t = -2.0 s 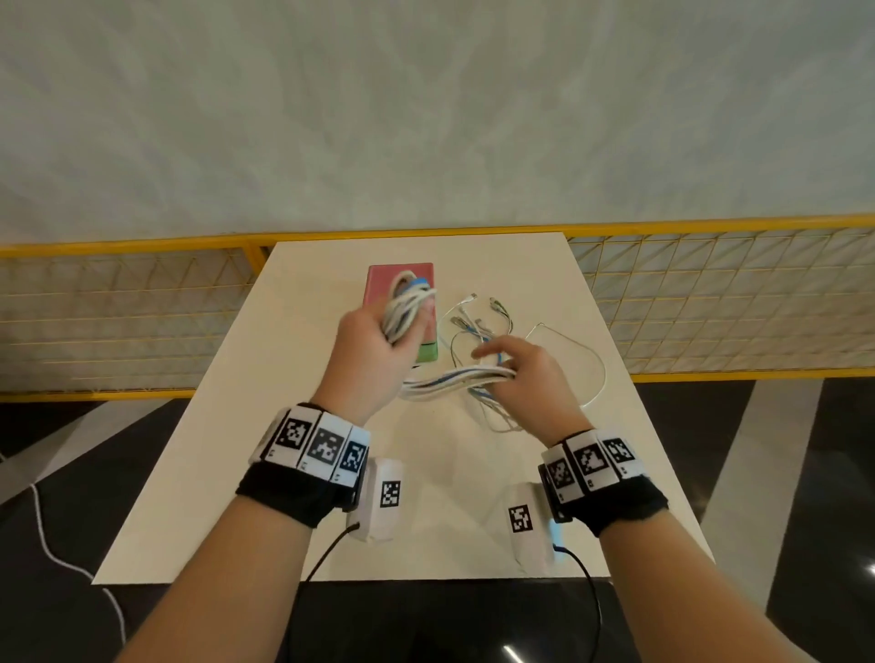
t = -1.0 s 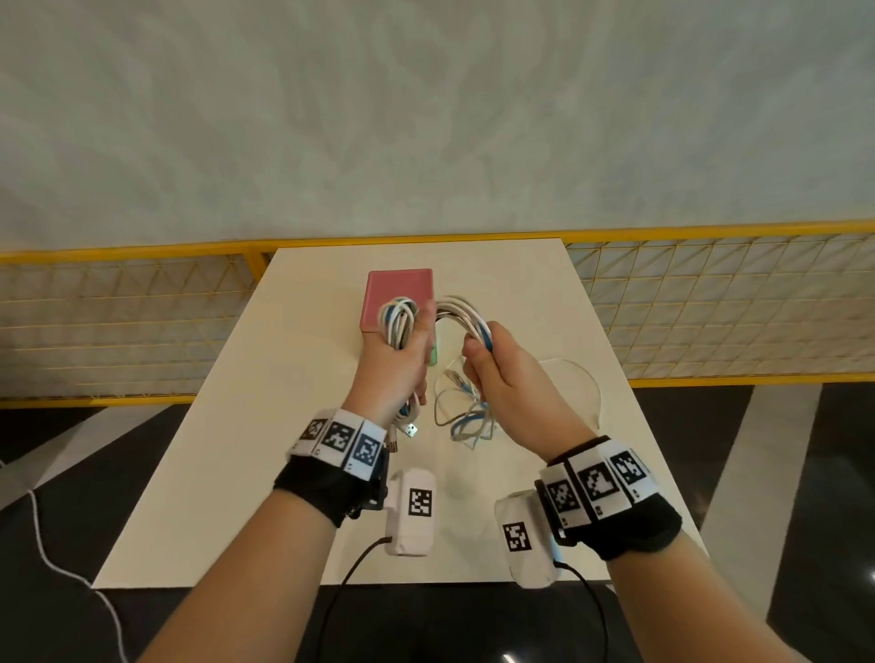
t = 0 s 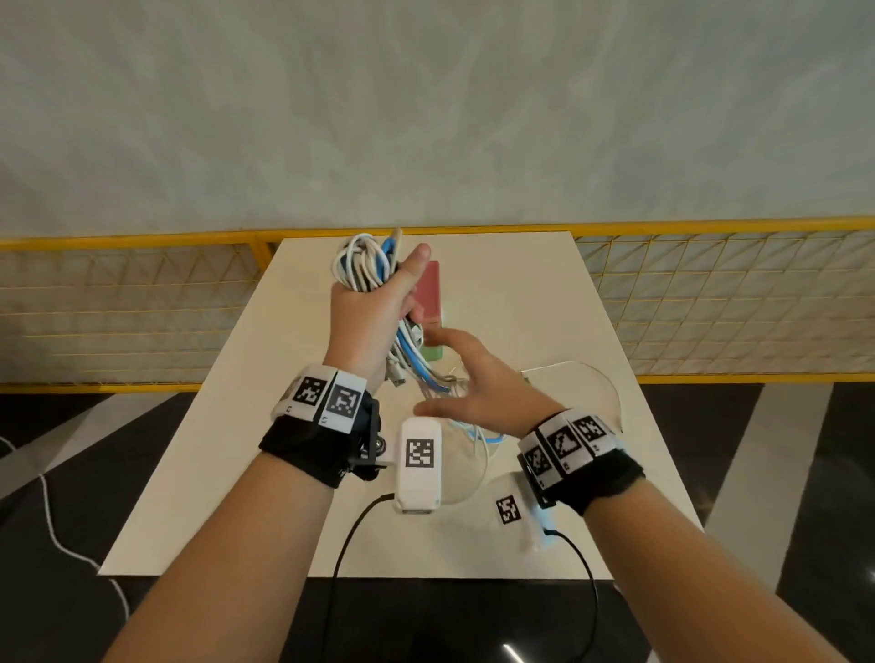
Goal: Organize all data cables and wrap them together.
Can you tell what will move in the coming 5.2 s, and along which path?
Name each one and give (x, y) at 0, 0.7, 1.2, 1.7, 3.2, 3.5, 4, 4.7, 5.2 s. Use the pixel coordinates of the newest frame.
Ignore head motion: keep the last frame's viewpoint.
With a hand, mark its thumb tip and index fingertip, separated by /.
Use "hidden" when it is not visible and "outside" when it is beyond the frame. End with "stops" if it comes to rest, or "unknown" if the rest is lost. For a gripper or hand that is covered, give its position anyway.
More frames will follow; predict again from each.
bundle of white and blue data cables: (386, 303) (385, 343) (425, 374) (376, 311) (384, 331) (391, 338) (350, 314) (345, 342) (411, 388)
left hand: (425, 248)/(407, 285) (421, 313)/(393, 351) (460, 374)/(442, 356) (397, 275)/(401, 284) (422, 310)/(399, 339) (437, 302)/(430, 339) (369, 276)/(379, 287) (394, 315)/(377, 341) (456, 407)/(439, 371)
right hand: (419, 401)/(421, 332) (441, 328)/(443, 331) (462, 341)/(444, 322) (455, 362)/(459, 365) (432, 310)/(436, 330) (409, 343)/(401, 332) (429, 391)/(426, 364) (425, 401)/(414, 396) (450, 369)/(408, 276)

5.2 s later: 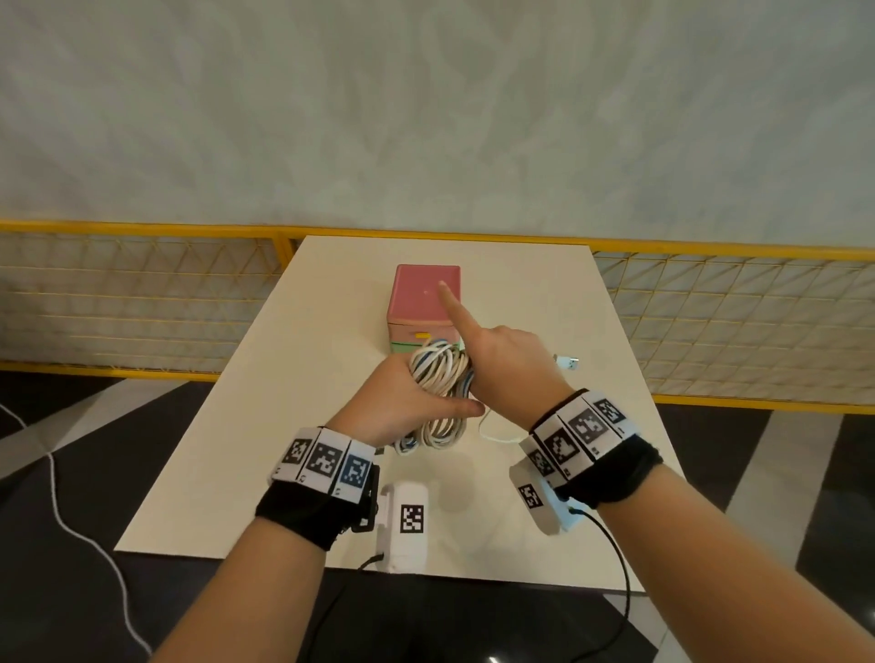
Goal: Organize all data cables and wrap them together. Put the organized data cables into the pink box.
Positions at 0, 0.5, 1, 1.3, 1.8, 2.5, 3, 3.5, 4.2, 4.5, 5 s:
bundle of white and blue data cables: (439, 384) (411, 363) (438, 348) (439, 339) (407, 322) (421, 351) (426, 337) (372, 320) (422, 327) (424, 318) (424, 319)
green drawer with yellow handle: (406, 347) (406, 347) (406, 347) (406, 347) (406, 347) (406, 347) (406, 347) (406, 347) (434, 353) (421, 351) (421, 363)
left hand: (483, 405)/(466, 370) (439, 360)/(433, 376) (478, 344)/(466, 331) (468, 351)/(462, 335) (438, 306)/(429, 297) (454, 345)/(448, 332) (450, 350)/(446, 322) (391, 326)/(377, 327) (410, 332)/(406, 322) (405, 329)/(399, 321) (411, 333)/(404, 323)
right hand: (477, 368)/(444, 276) (471, 341)/(474, 348) (470, 316)/(438, 333) (462, 327)/(435, 338) (459, 371)/(431, 360) (466, 359)/(454, 330) (449, 376)/(449, 282) (411, 364)/(385, 301) (431, 357)/(449, 346) (431, 363)/(433, 355) (449, 360)/(469, 338)

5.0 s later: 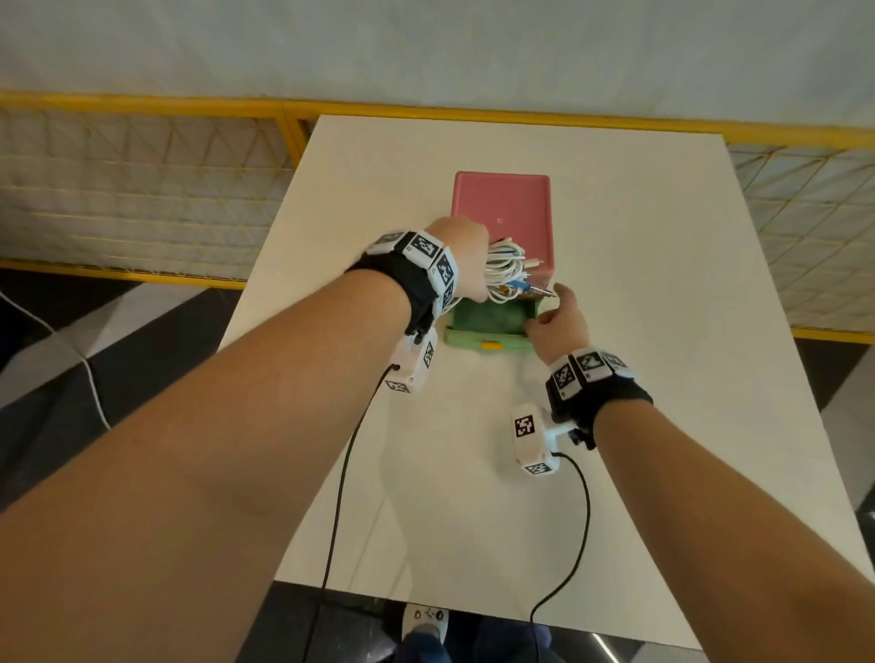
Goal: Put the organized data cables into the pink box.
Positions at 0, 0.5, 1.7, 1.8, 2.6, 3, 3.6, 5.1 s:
bundle of white and blue data cables: (500, 271) (502, 325) (507, 338) (506, 339) (502, 315) (507, 317) (501, 332) (508, 334)
green drawer with yellow handle: (491, 329) (492, 372) (507, 380) stops
left hand: (482, 291)/(470, 274) (496, 324)/(492, 311) (500, 372)/(481, 348) (501, 366)/(482, 351) (492, 331)/(477, 325) (488, 330)/(473, 309) (497, 357)/(489, 359) (484, 347)/(494, 306)
right hand: (527, 322)/(554, 287) (525, 370)/(547, 311) (528, 371)/(514, 312) (530, 372)/(515, 310) (522, 369)/(515, 306) (524, 372)/(507, 308) (532, 373)/(510, 335) (525, 362)/(533, 316)

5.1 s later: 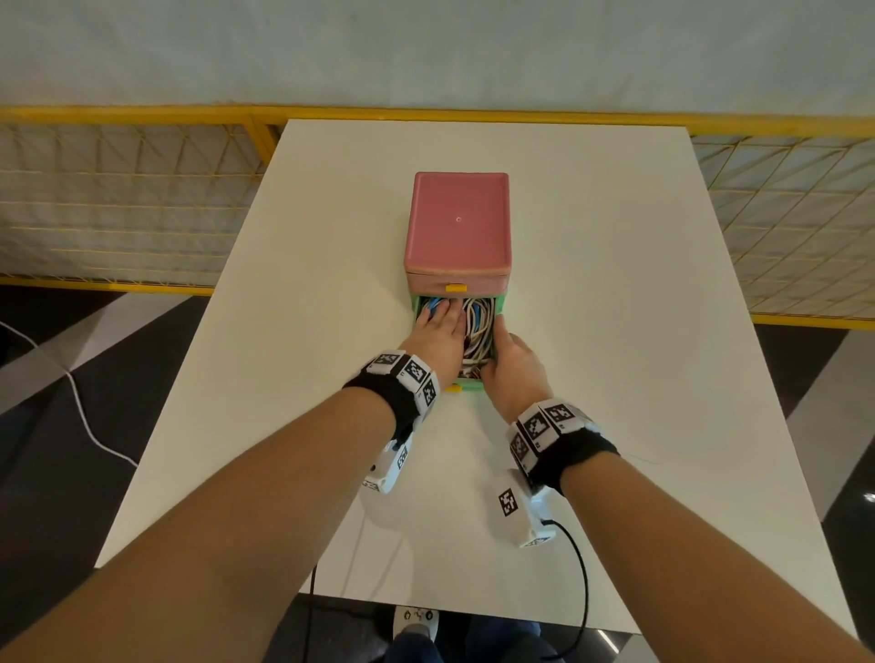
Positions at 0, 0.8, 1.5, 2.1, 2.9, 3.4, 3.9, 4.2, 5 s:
bundle of white and blue data cables: (472, 332) (457, 330) (462, 332) (454, 332) (449, 317) (440, 315) (463, 307) (481, 307) (446, 313)
green drawer with yellow handle: (462, 379) (454, 378) (454, 378) (451, 373) (447, 346) (442, 340) (424, 338) (426, 330) (439, 332)
left hand: (448, 346)/(458, 304) (439, 359)/(434, 350) (445, 358)/(437, 356) (410, 279)/(448, 245) (405, 281)/(449, 240) stops
right hand: (487, 360)/(495, 313) (489, 374)/(465, 357) (479, 346)/(474, 343) (467, 372)/(451, 342) (480, 350)/(445, 314) (465, 331)/(445, 312) (439, 333)/(426, 332) (450, 341)/(434, 323) (469, 352)/(457, 326)

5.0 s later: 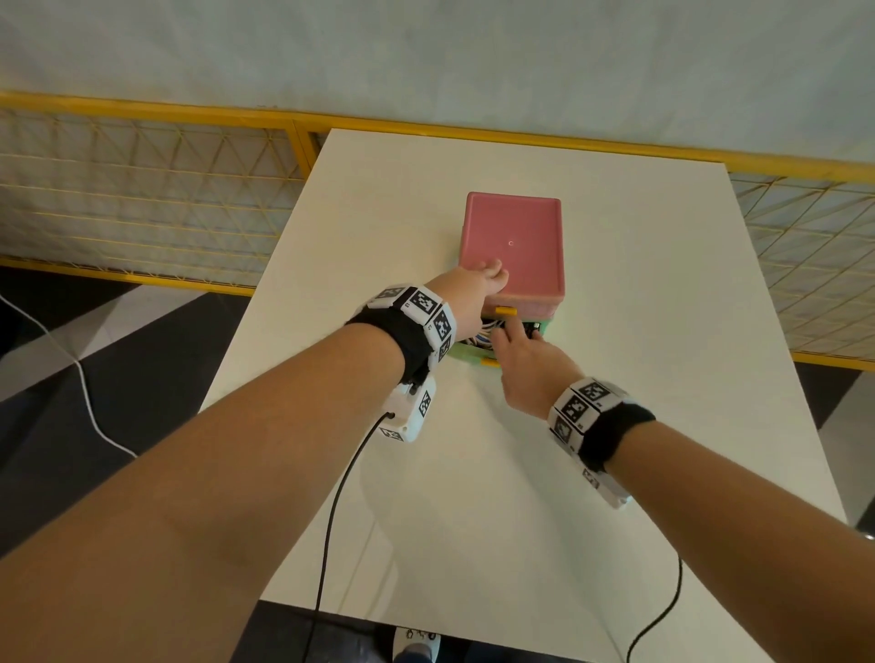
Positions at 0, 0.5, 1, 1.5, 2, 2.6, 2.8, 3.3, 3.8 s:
bundle of white and blue data cables: (494, 335) (505, 331) (524, 329) (507, 329) (506, 328) (506, 328) (505, 327) (495, 325) hidden
green drawer with yellow handle: (487, 354) (490, 354) (488, 348) (499, 344) (506, 331) (504, 338) (503, 339) (500, 338) (504, 328)
right hand: (516, 376)/(503, 348) (523, 387)/(490, 347) (515, 374)/(501, 350) (523, 341)/(551, 304) (497, 337)/(543, 305) (526, 333)/(537, 304) (527, 330)/(536, 305) (502, 322)/(536, 309) (497, 330)/(539, 313)

